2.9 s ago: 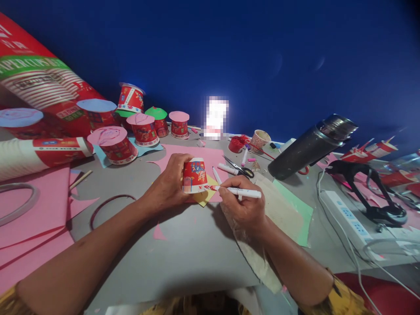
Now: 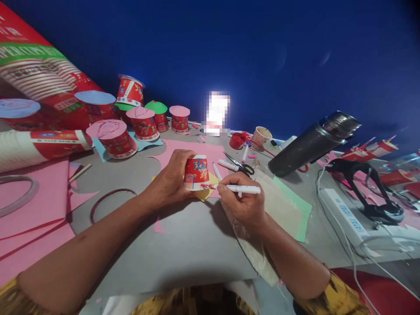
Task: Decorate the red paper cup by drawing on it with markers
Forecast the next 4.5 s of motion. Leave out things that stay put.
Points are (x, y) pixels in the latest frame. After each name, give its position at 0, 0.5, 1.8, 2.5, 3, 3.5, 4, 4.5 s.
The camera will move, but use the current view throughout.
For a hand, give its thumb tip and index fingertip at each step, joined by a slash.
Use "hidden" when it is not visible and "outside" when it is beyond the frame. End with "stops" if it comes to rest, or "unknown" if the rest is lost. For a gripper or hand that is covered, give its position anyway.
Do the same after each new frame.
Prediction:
right hand: (221, 185)/(219, 192) (227, 180)/(225, 185) (224, 181)/(222, 185) (223, 182)/(222, 187) (225, 180)/(222, 185) (227, 180)/(225, 186) (228, 180)/(225, 187) (224, 182)/(222, 187)

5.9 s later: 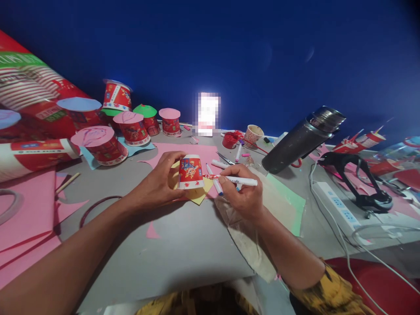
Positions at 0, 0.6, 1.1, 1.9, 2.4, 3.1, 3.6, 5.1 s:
left hand: (198, 191)/(189, 156) (198, 189)/(186, 156) (198, 190)/(187, 156) (199, 190)/(188, 157) (199, 190)/(188, 157) (193, 185)/(183, 153) stops

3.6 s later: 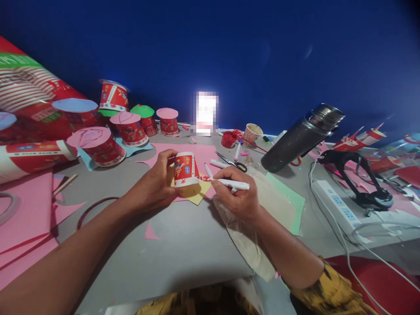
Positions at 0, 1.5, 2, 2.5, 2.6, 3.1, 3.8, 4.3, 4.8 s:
red patterned paper cup with white rim: (186, 169) (186, 169) (187, 169) (187, 169) (187, 169) (187, 169) (191, 167) (196, 166) (190, 171)
white marker with red-stained tip: (224, 182) (224, 181) (223, 182) (223, 182) (225, 181) (226, 180) (222, 179) (222, 183) (234, 184)
right hand: (213, 181)/(213, 185) (214, 181)/(213, 185) (212, 182)/(212, 186) (213, 181)/(213, 185) (214, 180)/(214, 184) (215, 178)/(215, 184) (211, 181)/(211, 174) (214, 180)/(209, 177) (220, 181)/(213, 179)

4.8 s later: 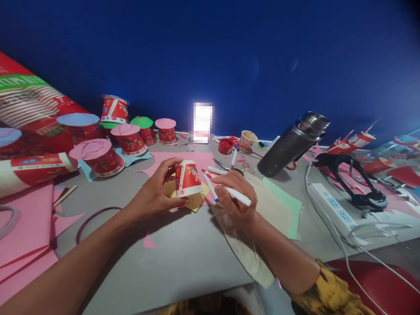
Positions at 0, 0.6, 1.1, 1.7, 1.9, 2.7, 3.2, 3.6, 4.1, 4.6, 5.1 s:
white marker with red-stained tip: (230, 190) (227, 187) (227, 190) (225, 191) (223, 193) stops
right hand: (217, 188)/(209, 186) (218, 186)/(215, 189) (217, 186)/(215, 191) (215, 188)/(213, 192) (213, 190)/(212, 195) (212, 191)/(210, 197) (212, 192)/(210, 198) (211, 193)/(209, 200) (213, 192)/(212, 199) stops

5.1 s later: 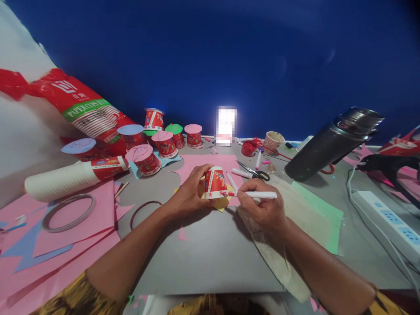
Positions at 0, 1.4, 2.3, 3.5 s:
right hand: (242, 191)/(241, 198) (245, 187)/(242, 191) (234, 193)/(231, 191) (242, 195)/(242, 202)

